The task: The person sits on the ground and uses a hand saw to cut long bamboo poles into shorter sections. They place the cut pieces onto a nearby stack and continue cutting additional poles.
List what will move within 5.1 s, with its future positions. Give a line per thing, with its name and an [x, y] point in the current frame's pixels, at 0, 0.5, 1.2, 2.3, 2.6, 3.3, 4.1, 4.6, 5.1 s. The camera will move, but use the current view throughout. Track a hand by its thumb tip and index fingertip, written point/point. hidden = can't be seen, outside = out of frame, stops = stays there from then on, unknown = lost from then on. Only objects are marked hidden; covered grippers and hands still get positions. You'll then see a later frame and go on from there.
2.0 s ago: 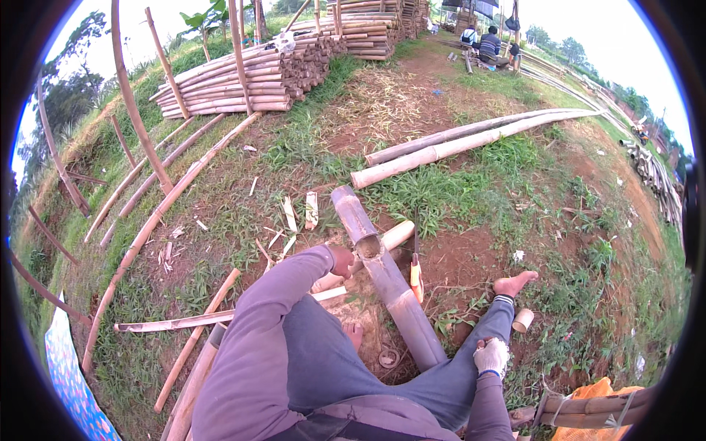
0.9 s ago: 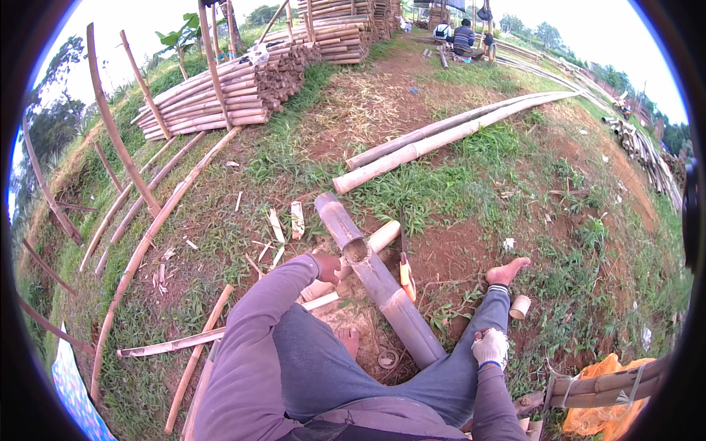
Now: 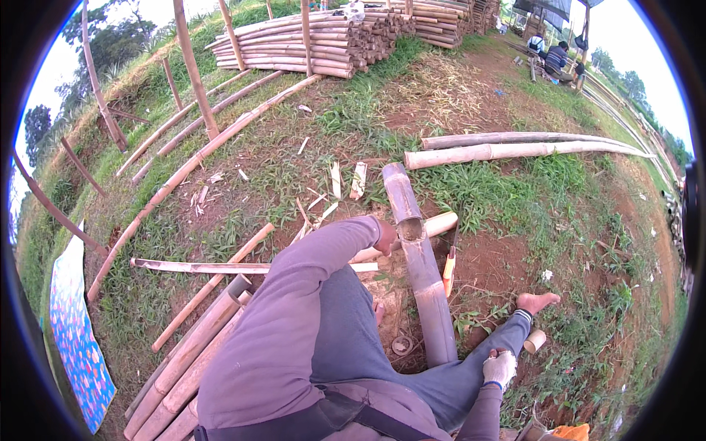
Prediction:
hand saw with orange handle: [452, 251] [452, 251] [452, 251] [453, 254] [458, 241] [431, 163] [471, 237] [470, 254] [490, 281]
long thick pale bamboo pole: [518, 150] [518, 150] [518, 150] [518, 150] [518, 150] [482, 142] [493, 179] [507, 190] [511, 190]
left hand: [384, 258]/[385, 243] [384, 258]/[387, 243] [387, 262]/[392, 246] [414, 269]/[424, 246] [413, 269]/[421, 246] [415, 273]/[424, 247] [411, 254]/[414, 240] [441, 209]/[437, 192] [443, 222]/[435, 199]
right hand: [494, 353]/[497, 353] [494, 353]/[499, 354] [478, 337]/[484, 335] [449, 283]/[453, 292] [458, 270]/[454, 278] [443, 182]/[450, 180] [494, 287]/[503, 269] [468, 313]/[478, 305] [465, 345]/[477, 337]

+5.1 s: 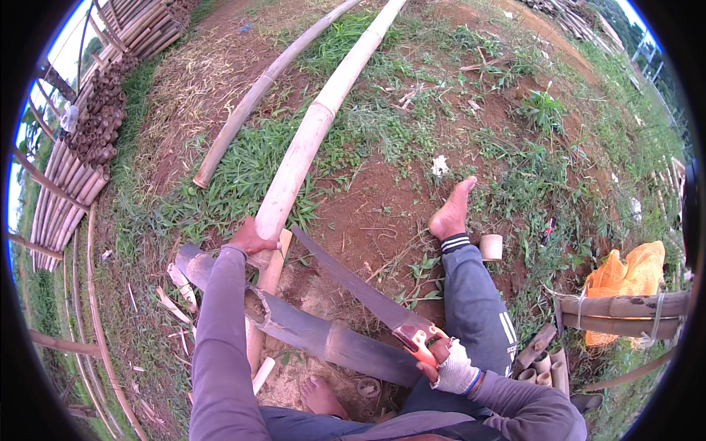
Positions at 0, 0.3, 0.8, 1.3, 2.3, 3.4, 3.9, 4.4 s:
hand saw with orange handle: [377, 303] [421, 267] [413, 285] [403, 298] [389, 311] [384, 319] outside outside
long thick pale bamboo pole: [317, 121] [326, 116] [280, 178] [262, 263] [248, 290] [231, 359] stops
thin split bamboo measuring strip: [261, 377] [261, 377] [261, 377] [261, 377] [261, 377] [260, 383] [242, 425] [256, 439]
left hand: [278, 245]/[252, 223] [283, 252]/[259, 223] [239, 359]/[212, 315] outside [248, 362]/[222, 327] [267, 400]/[246, 389] [268, 407]/[259, 399] [312, 397]/[309, 388]
right hand: [418, 367]/[423, 349] [423, 327]/[432, 312] [420, 315]/[431, 308] [428, 319]/[435, 310] [440, 317]/[444, 310] [439, 319]/[445, 312] [320, 373]/[299, 365] [304, 390]/[289, 384]

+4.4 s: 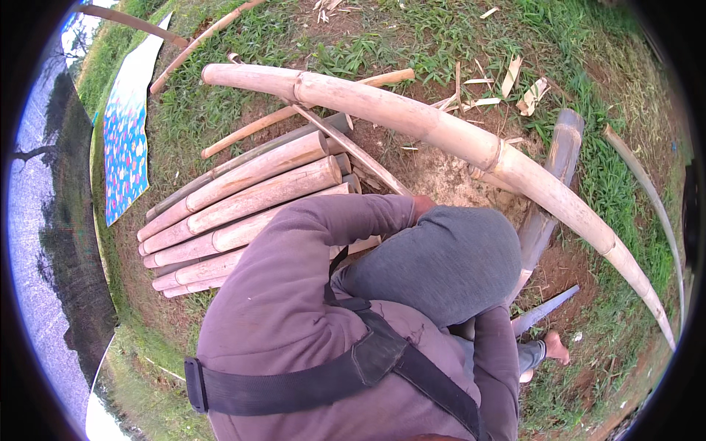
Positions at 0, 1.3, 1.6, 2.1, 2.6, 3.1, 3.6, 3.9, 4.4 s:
hand saw with orange handle: [536, 315] [536, 315] [536, 315] [536, 315] [536, 315] [536, 315] [555, 331] [582, 351] [594, 283]
long thick pale bamboo pole: [507, 163] [507, 163] [507, 163] [507, 163] [507, 163] [562, 204] [567, 203] [563, 202] [562, 200]
thin split bamboo measuring strip: [347, 144] [348, 120] [341, 116] [356, 108] [423, 108] [449, 125] [473, 130] [463, 131] [458, 129]
left hand: [439, 230]/[443, 223] [451, 193]/[444, 176] [455, 185]/[447, 165] [466, 176]/[458, 158] [486, 157]/[494, 134] [491, 176]/[507, 141] [519, 195]/[554, 167] stops
right hand: [474, 238]/[482, 224] [505, 229]/[510, 201] [505, 213]/[511, 191] [516, 202]/[520, 179] [520, 173]/[525, 155] [526, 294]/[540, 298] [483, 321]/[487, 326] [512, 336]/[512, 338] [537, 298]/[550, 296]

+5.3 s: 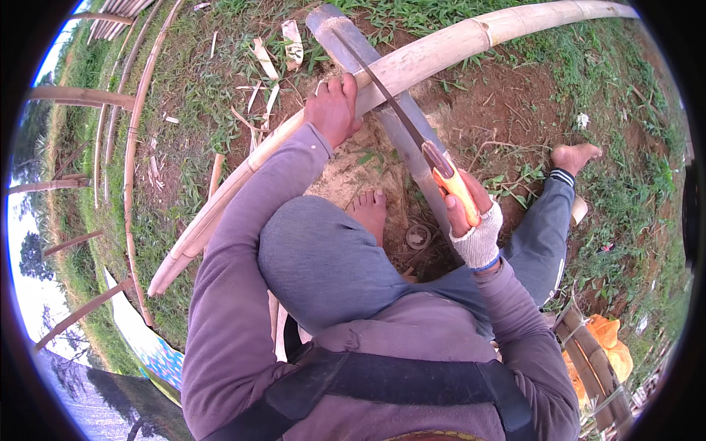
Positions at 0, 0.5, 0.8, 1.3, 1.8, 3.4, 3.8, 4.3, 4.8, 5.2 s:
hand saw with orange handle: [410, 127] [404, 123] [388, 105] [410, 164] [390, 175] [326, 180] [354, 203] [319, 162] [307, 145] [306, 127]
long thick pale bamboo pole: [392, 75] [393, 74] [397, 69] [358, 95] [368, 86] [334, 114] [334, 108] [328, 110] [332, 108] [335, 109]
thin split bamboo measuring strip: [248, 168] [248, 169] [232, 181] [186, 282] [198, 286] stops
left hand: [357, 121]/[343, 74] [362, 122]/[347, 78] [342, 96]/[328, 76] [253, 192]/[241, 167] [309, 156]/[292, 113] [290, 172]/[274, 142] [289, 169]/[275, 139] [289, 168]/[275, 137] stops
right hand: [448, 195]/[457, 169] [439, 179]/[450, 156] [433, 152]/[442, 128] [472, 212]/[480, 185] [463, 213]/[471, 183] [417, 221]/[428, 191] [433, 254]/[446, 227] [417, 210]/[429, 182] [398, 180]/[408, 156] [397, 166]/[406, 144]

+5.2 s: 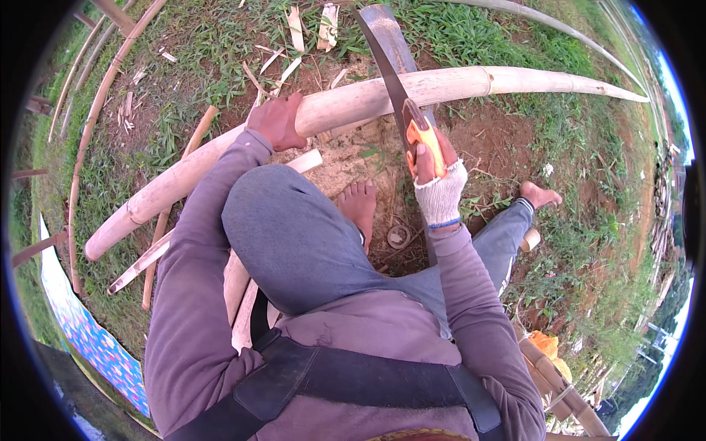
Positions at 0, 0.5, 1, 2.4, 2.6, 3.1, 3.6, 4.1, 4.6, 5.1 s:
hand saw with orange handle: [399, 99] [409, 128] [415, 160] [423, 177] [406, 118] [409, 146] [420, 186] [425, 197] [418, 182] [412, 149]
long thick pale bamboo pole: [373, 97] [370, 99] [365, 99] [363, 98] [372, 99] [366, 98] [363, 98] stops
right hand: [423, 162]/[430, 146] [433, 196]/[440, 178] [435, 222]/[441, 201] [439, 239]/[444, 231] [424, 184]/[430, 181] [427, 216]/[431, 211] [433, 246]/[436, 237] [437, 260]/[440, 252] [431, 242]/[433, 234] [428, 217]/[434, 209]

